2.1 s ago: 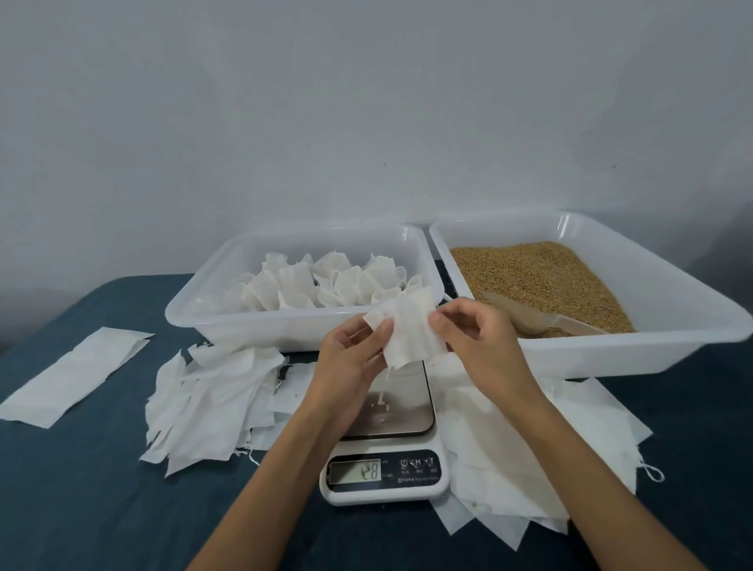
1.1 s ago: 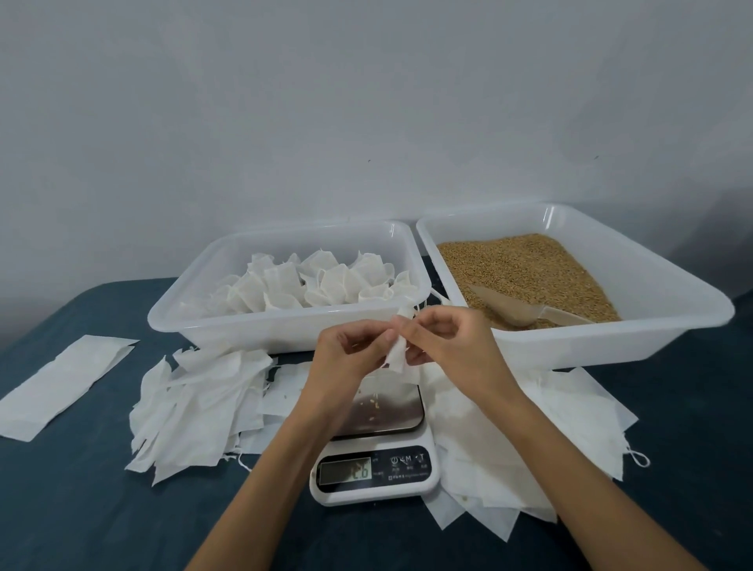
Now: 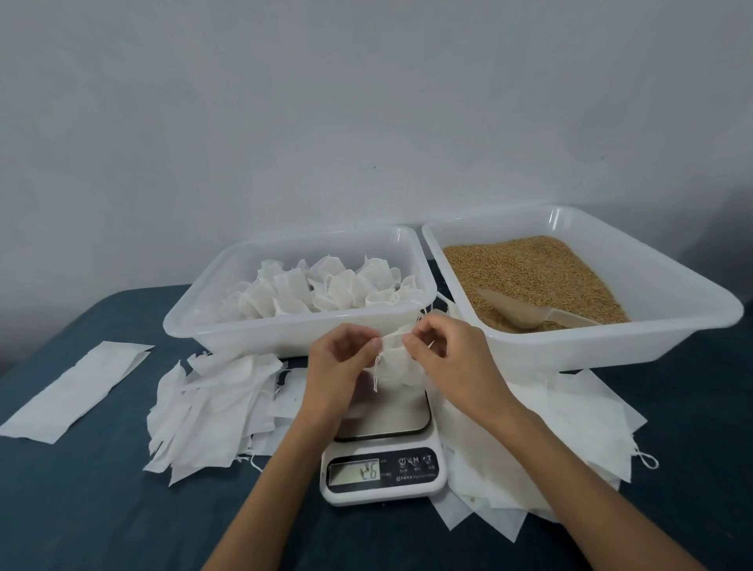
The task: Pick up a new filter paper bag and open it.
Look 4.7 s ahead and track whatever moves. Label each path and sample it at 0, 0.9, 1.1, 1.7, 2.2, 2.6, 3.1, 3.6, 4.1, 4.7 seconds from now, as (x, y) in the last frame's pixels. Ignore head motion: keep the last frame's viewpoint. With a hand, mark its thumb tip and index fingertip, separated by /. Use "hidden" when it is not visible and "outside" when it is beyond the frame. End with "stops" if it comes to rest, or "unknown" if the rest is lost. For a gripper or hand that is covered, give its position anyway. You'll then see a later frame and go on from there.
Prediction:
white drawstring filter bag: (397, 359) (432, 421) (425, 416) (399, 339) (398, 322) (401, 320) (398, 319) (408, 317) (407, 332) (390, 347)
left hand: (378, 344)/(377, 341) (386, 419)/(406, 432) (316, 432)/(331, 441) (387, 324)/(387, 326) (362, 310)/(373, 311) (376, 330)/(369, 314) (379, 329)/(383, 315) (390, 331)/(394, 318) (422, 352)/(409, 295) (416, 347)/(400, 331)
right hand: (405, 336)/(414, 348) (426, 383)/(439, 405) (420, 375)/(431, 396) (413, 319)/(422, 320) (421, 295)/(426, 331) (418, 306)/(425, 311) (415, 301)/(418, 315) (413, 309)/(435, 331) (398, 308)/(409, 328) (377, 272)/(391, 305)

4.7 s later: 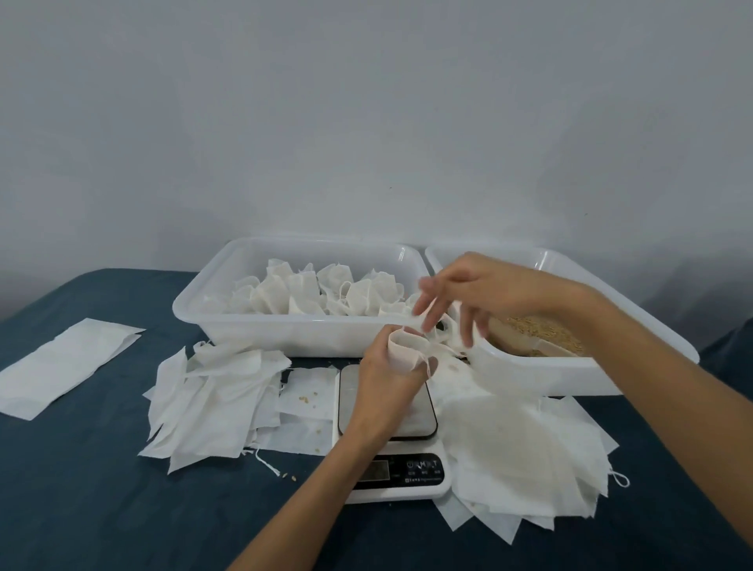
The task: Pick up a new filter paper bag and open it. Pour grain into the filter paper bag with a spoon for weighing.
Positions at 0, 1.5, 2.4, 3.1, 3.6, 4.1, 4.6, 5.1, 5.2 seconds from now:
white drawstring filter bag: (407, 356) (400, 353) (386, 345) (391, 353) (392, 357) (398, 359) stops
clear plastic scoop: (525, 341) (486, 315) (490, 300) (450, 322) (446, 321) stops
left hand: (431, 358)/(420, 341) (427, 359)/(418, 336) (417, 349)/(407, 331) (425, 355)/(416, 336) stops
right hand: (416, 284)/(420, 316) (483, 316)/(504, 322) (518, 309)/(520, 305) (492, 316)/(479, 299) (490, 311)/(473, 293) (488, 309)/(471, 292) (488, 301)/(473, 284) stops

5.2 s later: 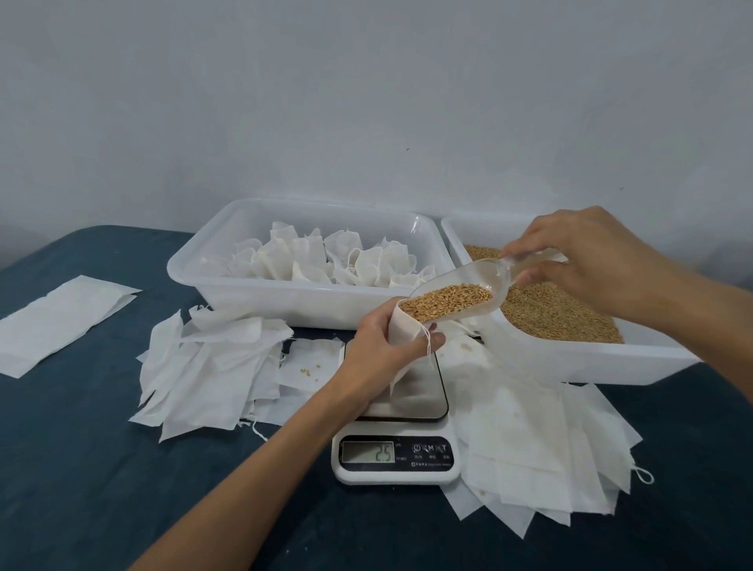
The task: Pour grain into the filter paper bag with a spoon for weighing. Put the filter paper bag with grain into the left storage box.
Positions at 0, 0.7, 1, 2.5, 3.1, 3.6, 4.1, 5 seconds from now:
white drawstring filter bag: (408, 338) (407, 338) (407, 338) (405, 338) (405, 339) (403, 333) (402, 335) (413, 264)
clear plastic scoop: (461, 294) (462, 293) (461, 293) (461, 291) (461, 292) (466, 303) (535, 312) (536, 325)
left hand: (441, 336)/(432, 311) (440, 338)/(432, 313) (441, 336)/(432, 311) (438, 334)/(430, 309) (439, 334)/(431, 307) (432, 332)/(427, 313) (430, 331)/(426, 316) (413, 253)/(423, 254)
right hand: (515, 276)/(498, 257) (519, 276)/(502, 258) (520, 276)/(504, 256) (513, 274)/(501, 255) (511, 277)/(497, 257) (511, 312)/(504, 300) (568, 329)/(580, 327) (550, 243)/(532, 253)

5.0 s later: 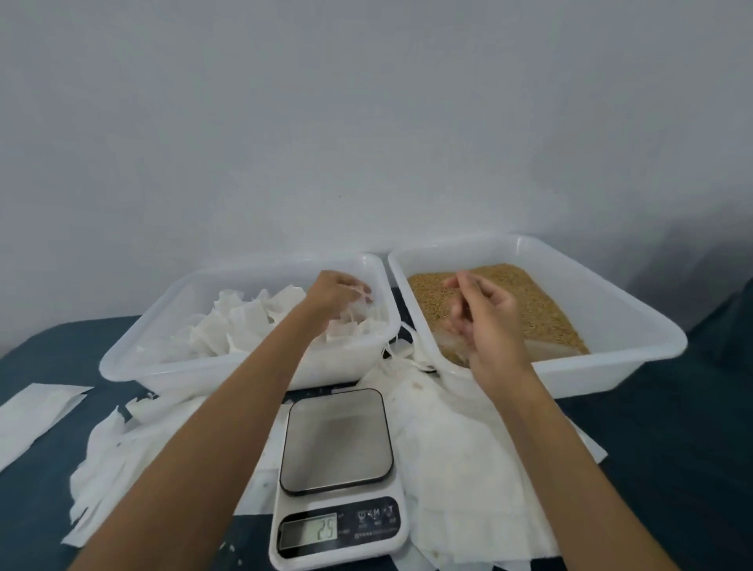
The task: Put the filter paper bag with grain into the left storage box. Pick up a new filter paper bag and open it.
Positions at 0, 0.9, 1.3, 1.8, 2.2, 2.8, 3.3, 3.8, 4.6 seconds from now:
white drawstring filter bag: hidden (436, 407) (374, 365) (354, 376) (350, 383) (334, 391) (339, 386) (339, 384) (348, 355)
left hand: (352, 299)/(365, 297) (437, 401)/(432, 397) (351, 359)/(363, 371) (340, 363)/(343, 377) (329, 365)/(340, 369) (331, 361)/(343, 373) (342, 377)/(349, 386) (328, 355)/(336, 378) (332, 370)/(335, 354)
right hand: (462, 273)/(446, 287) (484, 273)/(470, 282) (400, 304)/(392, 309) (357, 363)/(355, 359) (342, 385)/(336, 370) (343, 360)/(330, 363) (328, 381)/(335, 370) (355, 371)/(333, 367) (369, 339)/(370, 348)

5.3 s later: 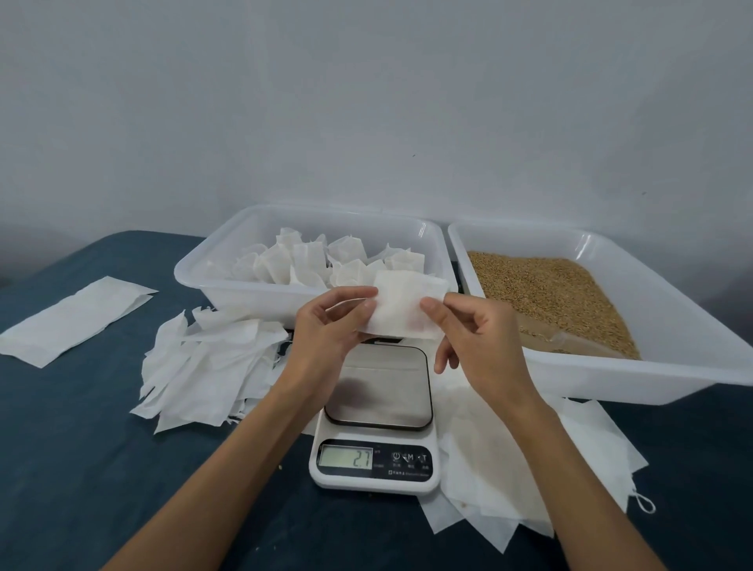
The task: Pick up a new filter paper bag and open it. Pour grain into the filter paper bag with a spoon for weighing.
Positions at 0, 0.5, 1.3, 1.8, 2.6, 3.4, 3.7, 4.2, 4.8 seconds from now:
clear plastic scoop: (545, 337) (545, 337) (545, 337) (534, 329) (506, 289) (498, 298) (465, 302) (462, 303) (460, 307)
white drawstring filter bag: (407, 305) (411, 310) (400, 346) (396, 337) (383, 326) (395, 334) (398, 334) (401, 337) (402, 341)
left hand: (373, 303)/(379, 293) (377, 311)/(383, 298) (427, 354)/(417, 328) (428, 342)/(420, 322) (416, 331)/(407, 312) (428, 339)/(417, 315) (428, 342)/(417, 319) (429, 346)/(423, 321) (432, 347)/(429, 326)
right hand: (424, 298)/(444, 337) (436, 300)/(459, 341) (436, 253)/(439, 282) (572, 352)/(575, 346) (519, 294)/(530, 296) (535, 313)/(527, 307) (515, 312)/(501, 287) (506, 305)/(494, 277) (507, 299)/(489, 273)

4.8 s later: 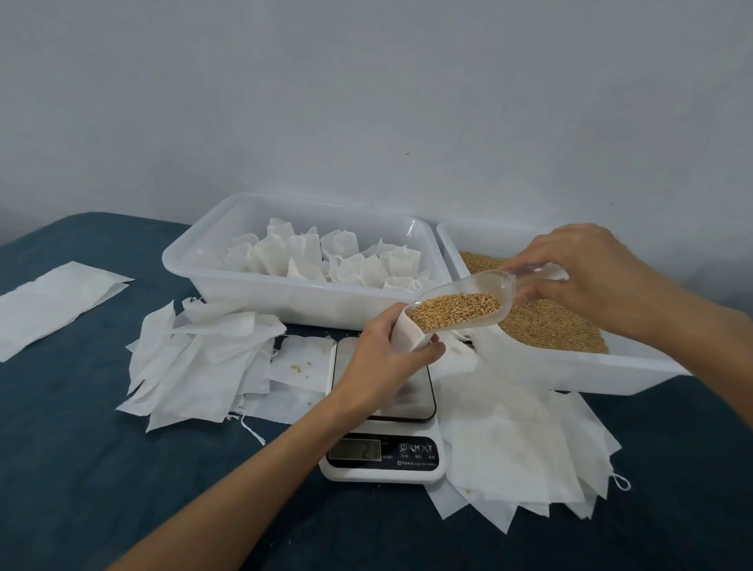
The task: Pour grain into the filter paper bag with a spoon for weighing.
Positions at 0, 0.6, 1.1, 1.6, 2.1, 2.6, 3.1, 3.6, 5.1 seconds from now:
left hand: (438, 342)/(435, 322) (440, 338)/(434, 319) (437, 341)/(427, 315) (438, 341)/(427, 313) (439, 341)/(429, 314) (439, 341)/(429, 313) (436, 342)/(427, 316) (427, 336)/(418, 314) (432, 337)/(421, 316)
right hand: (512, 297)/(495, 272) (513, 294)/(498, 268) (509, 292)/(495, 269) (505, 292)/(492, 266) (506, 292)/(493, 268) (507, 291)/(494, 270) (506, 297)/(494, 271) (502, 310)/(496, 290) (503, 301)/(493, 276)

